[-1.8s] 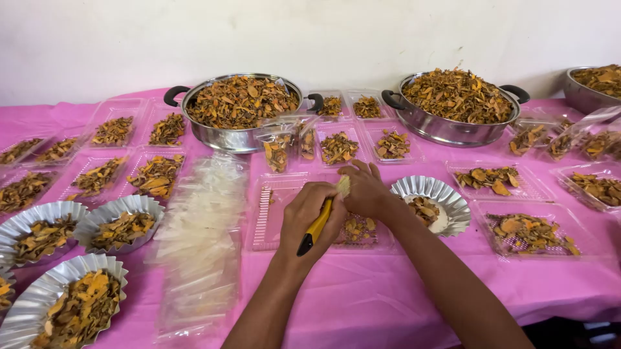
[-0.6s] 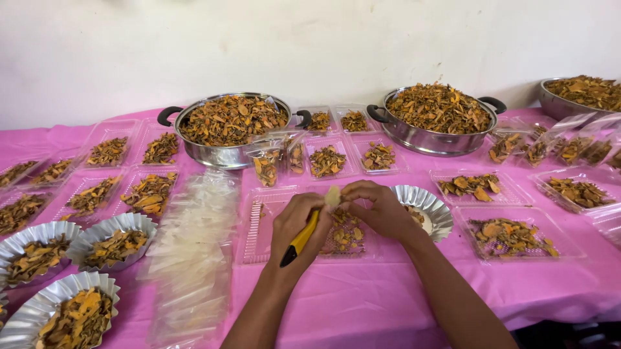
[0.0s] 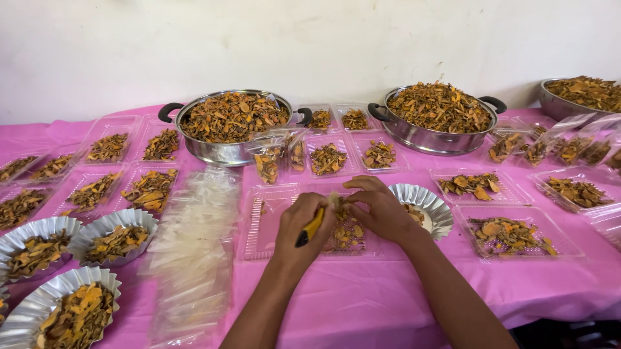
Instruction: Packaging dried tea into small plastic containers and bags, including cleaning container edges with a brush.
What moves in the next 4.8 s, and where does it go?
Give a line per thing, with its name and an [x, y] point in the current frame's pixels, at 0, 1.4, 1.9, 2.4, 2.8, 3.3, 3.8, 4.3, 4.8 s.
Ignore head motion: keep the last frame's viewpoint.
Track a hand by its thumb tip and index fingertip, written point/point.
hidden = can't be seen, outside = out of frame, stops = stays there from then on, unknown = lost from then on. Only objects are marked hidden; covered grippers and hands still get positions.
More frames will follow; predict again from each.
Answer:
left hand: [333, 211]/[330, 213] [334, 206]/[335, 203] [338, 206]/[339, 205] [341, 210]/[345, 202] [332, 203]/[332, 194] [333, 204]/[333, 199] [339, 204]/[338, 197] [344, 211]/[345, 203] [329, 201]/[332, 197]

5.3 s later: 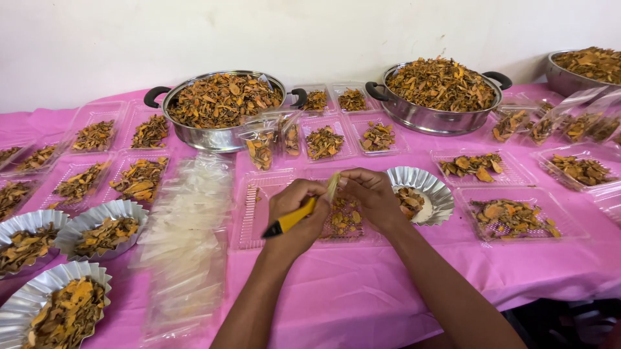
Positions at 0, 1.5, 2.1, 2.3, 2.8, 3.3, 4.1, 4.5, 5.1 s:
yellow brush with black tip: [297, 214] [305, 219] [302, 211] [297, 208] [306, 213] [310, 212] [316, 214] [313, 222] [309, 221]
left hand: [324, 197]/[323, 196] [326, 202]/[327, 200] [326, 200]/[327, 204] [332, 203]/[334, 202] [323, 199]/[323, 197] [328, 203]/[326, 202] [332, 206]/[332, 204] [334, 202]/[335, 199] [329, 200]/[330, 196]
right hand: [341, 184]/[336, 177] [353, 193]/[347, 189] [350, 183]/[348, 181] [345, 191]/[341, 185] [361, 202]/[361, 197] [352, 196]/[350, 197] [347, 190]/[345, 182] [396, 189]/[395, 189] [344, 219]/[336, 218]

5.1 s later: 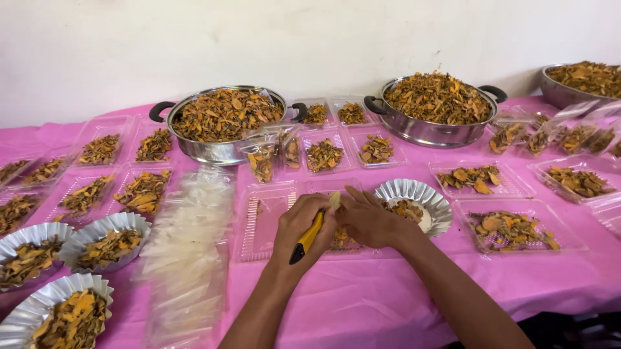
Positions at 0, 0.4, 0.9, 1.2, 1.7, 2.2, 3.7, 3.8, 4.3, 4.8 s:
yellow brush with black tip: [311, 233] [307, 232] [321, 231] [326, 227] [304, 227] [315, 233] [309, 231] [310, 231] [315, 231] [308, 230]
pinch of dried tea pieces: hidden hidden [342, 204] [342, 198] [348, 206] [392, 194] hidden hidden hidden hidden
left hand: [331, 212]/[331, 209] [327, 210]/[327, 207] [336, 218]/[334, 216] [339, 223]/[338, 220] [332, 211]/[337, 206] [338, 220]/[343, 215] [328, 211]/[329, 207] [326, 212]/[328, 209] [337, 217]/[338, 211] [331, 217]/[332, 208]
right hand: [345, 230]/[337, 230] [341, 225]/[332, 229] [348, 208]/[342, 203] [349, 203]/[344, 200] [351, 200]/[345, 198] [395, 196]/[397, 200] [349, 210]/[345, 209] [349, 205]/[345, 204] [346, 197]/[336, 190] [344, 197]/[338, 183]

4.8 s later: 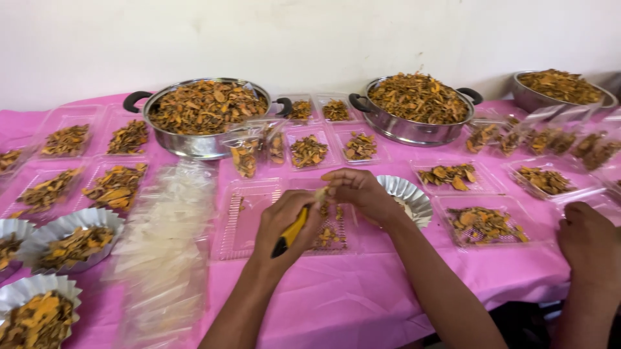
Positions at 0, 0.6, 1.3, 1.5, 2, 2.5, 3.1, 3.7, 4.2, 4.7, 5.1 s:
yellow brush with black tip: [295, 226] [303, 226] [290, 223] [281, 224] [294, 224] [295, 225] [299, 232] [282, 214] [287, 217] stops
left hand: [318, 212]/[319, 203] [325, 208]/[326, 204] [314, 206]/[316, 206] [307, 203]/[306, 205] [311, 208]/[312, 210] [311, 208]/[310, 208] [323, 212]/[321, 214] [312, 207]/[316, 207] [303, 203]/[302, 209] stops
right hand: [330, 193]/[323, 179] [326, 202]/[315, 189] [326, 198]/[321, 190] [331, 193]/[327, 188] [362, 200]/[366, 204] [332, 234]/[329, 232] [334, 205]/[327, 206] [336, 209]/[330, 206] [351, 195]/[356, 199] [326, 213]/[321, 214] [329, 207]/[320, 197]

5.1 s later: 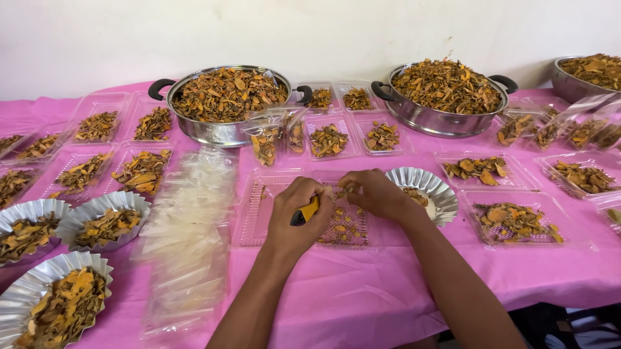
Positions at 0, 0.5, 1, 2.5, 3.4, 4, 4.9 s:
left hand: [326, 196]/[323, 203] [328, 199]/[328, 198] [338, 194]/[335, 190] [332, 197]/[330, 194] [328, 195]/[328, 191] [330, 195]/[330, 192] [339, 201]/[343, 197]
right hand: [348, 198]/[339, 188] [349, 194]/[341, 182] [346, 196]/[337, 182] [348, 212]/[348, 209] [337, 231]/[335, 221] [345, 225]/[346, 221] [354, 184]/[353, 175]

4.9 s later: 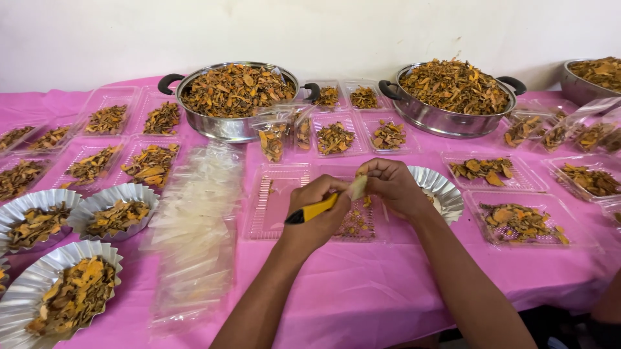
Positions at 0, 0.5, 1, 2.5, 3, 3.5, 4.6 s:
yellow brush with black tip: [321, 206] [301, 200] [323, 214] [321, 213] [331, 215] [321, 216] [319, 214]
pinch of dried tea pieces: [365, 180] [359, 188] [425, 187] hidden hidden hidden hidden
left hand: [345, 198]/[349, 195] [328, 188]/[331, 186] [347, 202]/[348, 194] [347, 195]/[348, 193] [354, 207]/[355, 207] [345, 194]/[345, 190] [347, 193]/[346, 195]
right hand: [359, 182]/[358, 173] [358, 186]/[356, 177] [422, 186]/[425, 186] [366, 192]/[360, 185] [371, 189]/[368, 181] [379, 197]/[377, 191] [364, 191]/[360, 184]

